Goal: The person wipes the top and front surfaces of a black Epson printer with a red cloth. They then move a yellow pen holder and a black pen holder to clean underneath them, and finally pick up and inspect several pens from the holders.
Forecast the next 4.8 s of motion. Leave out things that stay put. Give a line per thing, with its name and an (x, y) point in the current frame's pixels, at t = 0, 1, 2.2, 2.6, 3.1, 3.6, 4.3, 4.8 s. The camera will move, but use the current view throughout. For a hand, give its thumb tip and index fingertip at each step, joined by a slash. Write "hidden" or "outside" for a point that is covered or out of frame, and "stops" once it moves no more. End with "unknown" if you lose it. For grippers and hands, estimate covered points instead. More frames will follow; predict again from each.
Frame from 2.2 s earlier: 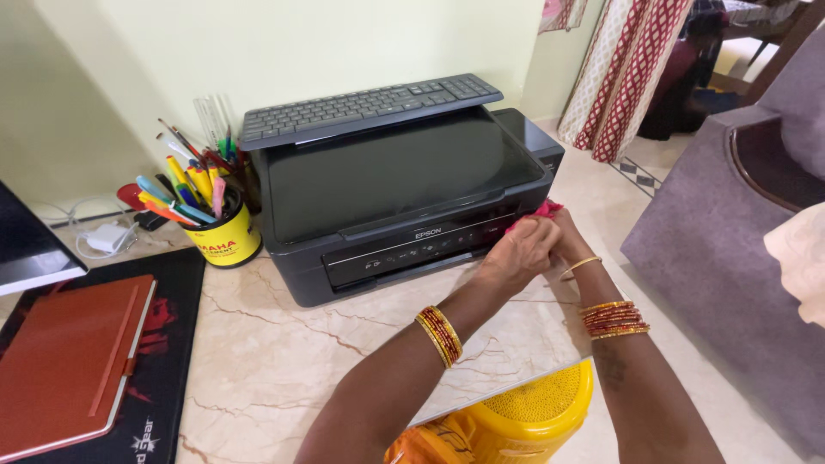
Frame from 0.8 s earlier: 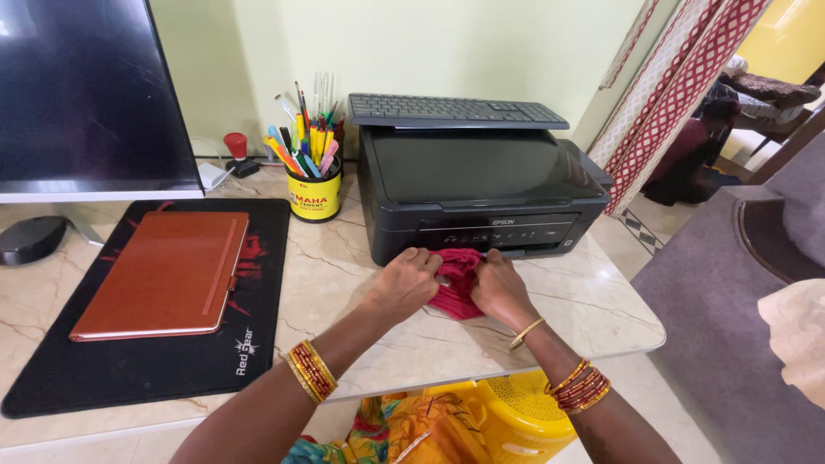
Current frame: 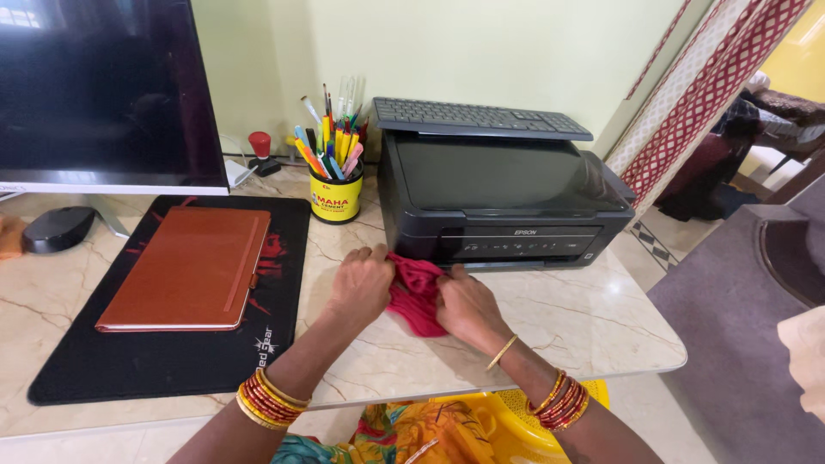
red cloth: (415, 295) (371, 265) (381, 163) (381, 177) (379, 215) (385, 266) (385, 286) (430, 273)
left hand: (379, 283)/(385, 275) (381, 258)/(358, 226) (379, 146)/(386, 137) (379, 162)/(401, 163) (384, 231)/(384, 232) (394, 282)/(395, 276) (401, 328)/(385, 285) (443, 321)/(448, 294)
right hand: (445, 301)/(444, 294) (398, 300)/(379, 273) (399, 238)/(409, 188) (400, 235)/(411, 187) (405, 232)/(415, 184) (404, 249)/(403, 209) (409, 300)/(387, 268) (464, 289)/(463, 283)

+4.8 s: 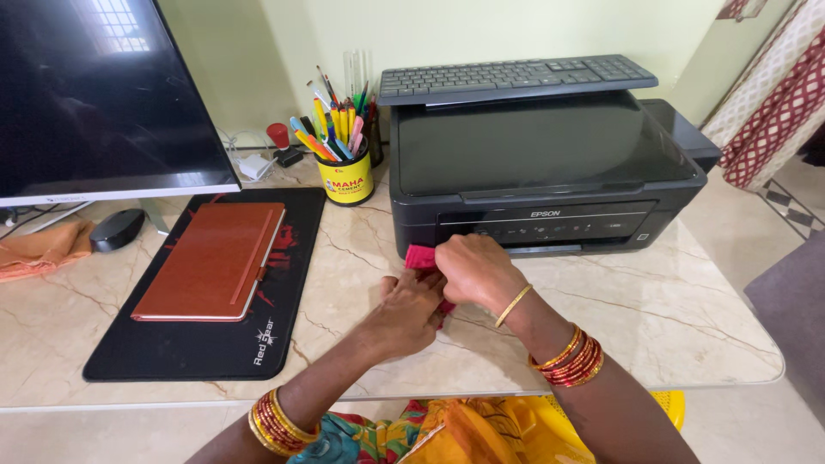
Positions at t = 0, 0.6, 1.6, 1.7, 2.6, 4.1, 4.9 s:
red cloth: (424, 264) (524, 256) (665, 238) (664, 237) (690, 330) (343, 381) (586, 366)
left hand: (435, 317)/(444, 287) (521, 305)/(538, 282) (684, 299)/(667, 250) (683, 297)/(665, 249) (642, 380)/(635, 370) (322, 405)/(321, 409) (570, 409)/(569, 402)
right hand: (464, 281)/(463, 274) (556, 279)/(556, 270) (671, 245)/(662, 233) (671, 241)/(665, 233) (700, 362)/(703, 369) (360, 413)/(364, 400) (608, 395)/(607, 388)

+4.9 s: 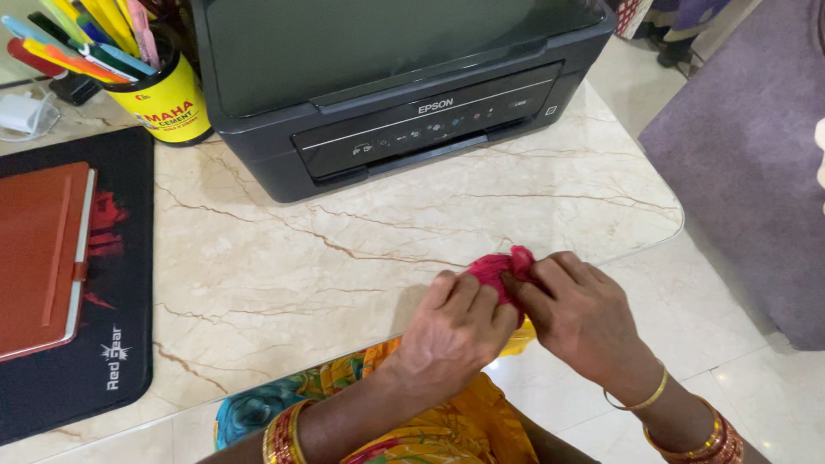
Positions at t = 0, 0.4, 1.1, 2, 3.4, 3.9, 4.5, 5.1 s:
red cloth: (500, 275) (613, 234) (488, 290) (144, 332) (116, 185) (150, 152) (225, 226) (347, 316)
left hand: (489, 324)/(487, 319) (616, 286)/(608, 263) (452, 359)/(448, 331) (134, 399)/(132, 367) (173, 250)/(132, 225) (194, 223)/(156, 183) (251, 311)/(226, 246) (333, 393)/(329, 309)
right hand: (525, 299)/(524, 292) (641, 266)/(634, 235) (525, 307)/(514, 270) (160, 384)/(177, 326) (164, 217)/(124, 186) (194, 183)/(182, 163) (265, 253)/(260, 236) (385, 327)/(371, 293)

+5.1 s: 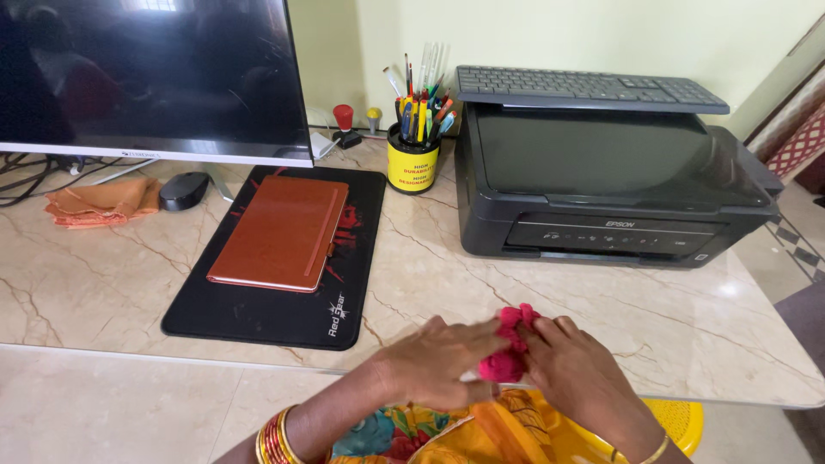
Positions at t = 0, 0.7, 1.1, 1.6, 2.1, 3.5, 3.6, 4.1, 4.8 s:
red cloth: (509, 344) (581, 285) (585, 285) (586, 287) (589, 301) (409, 311) (400, 304) (400, 291) (396, 306)
yellow pen holder with markers: (412, 164) (417, 160) (417, 182) (450, 289) (534, 287) (547, 271) stops
black mesh pen holder with pencils: hidden hidden (447, 125) (447, 125) (447, 125) (428, 112) (425, 112) (422, 121) (415, 211)
left hand: (499, 391)/(500, 333) (439, 158)/(375, 120) (439, 183)/(395, 141) (463, 308)/(432, 225) (556, 304)/(519, 222) (425, 131)/(396, 105) (430, 129)/(394, 100) (441, 119)/(400, 96) (432, 218)/(389, 174)
right hand: (530, 367)/(523, 337) (603, 302)/(610, 283) (605, 304)/(611, 286) (608, 303)/(616, 290) (598, 316)/(607, 298) (438, 319)/(422, 281) (427, 312)/(412, 278) (413, 307)/(395, 285) (422, 309)/(410, 281)

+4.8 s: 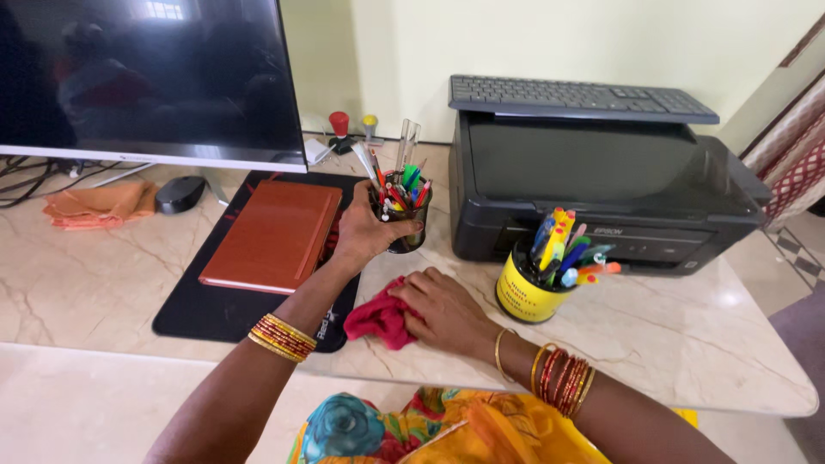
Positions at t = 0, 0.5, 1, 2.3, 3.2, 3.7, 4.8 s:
red cloth: (380, 317) (432, 343) (449, 344) (503, 335) (525, 367) (573, 337) (601, 326)
black mesh pen holder with pencils: (402, 223) (439, 281) (460, 279) (468, 279) stops
left hand: (418, 229)/(377, 187) (453, 299)/(424, 234) (480, 300)/(444, 235) (461, 312)/(425, 263) (454, 333)/(442, 308) (445, 333)/(437, 295) (482, 353)/(490, 342)
right hand: (406, 320)/(394, 293) (464, 352)/(458, 323) (477, 350)/(474, 321) (526, 352)/(537, 334) (557, 378)/(563, 358) (605, 351)/(607, 332) (630, 344)/(618, 328)

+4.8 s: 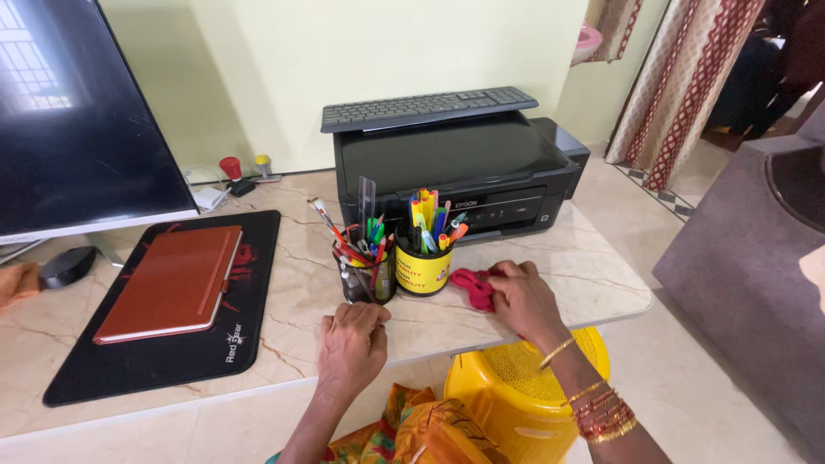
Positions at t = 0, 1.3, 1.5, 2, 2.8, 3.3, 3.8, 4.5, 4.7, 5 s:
red cloth: (474, 287) (452, 275) (453, 272) (424, 274) (456, 256) (548, 239) (553, 212) (547, 278) (515, 283) (471, 303)
black mesh pen holder with pencils: (369, 276) (369, 276) (369, 276) (328, 274) (316, 277) stops
left hand: (377, 331)/(382, 319) (422, 298)/(419, 286) (406, 296)/(402, 293) (347, 287)/(294, 275) (413, 333)/(412, 314) (558, 306)/(561, 267) (585, 313)/(563, 256) (547, 336)/(541, 269) (513, 346)/(511, 287) (473, 325)/(466, 279)
right hand: (497, 295)/(487, 285) (464, 283)/(460, 261) (456, 277)/(448, 250) (416, 282)/(418, 260) (468, 261)/(463, 250) (559, 254)/(553, 238) (552, 219)/(551, 203) (566, 299)/(553, 270) (532, 307)/(522, 278) (474, 314)/(466, 292)

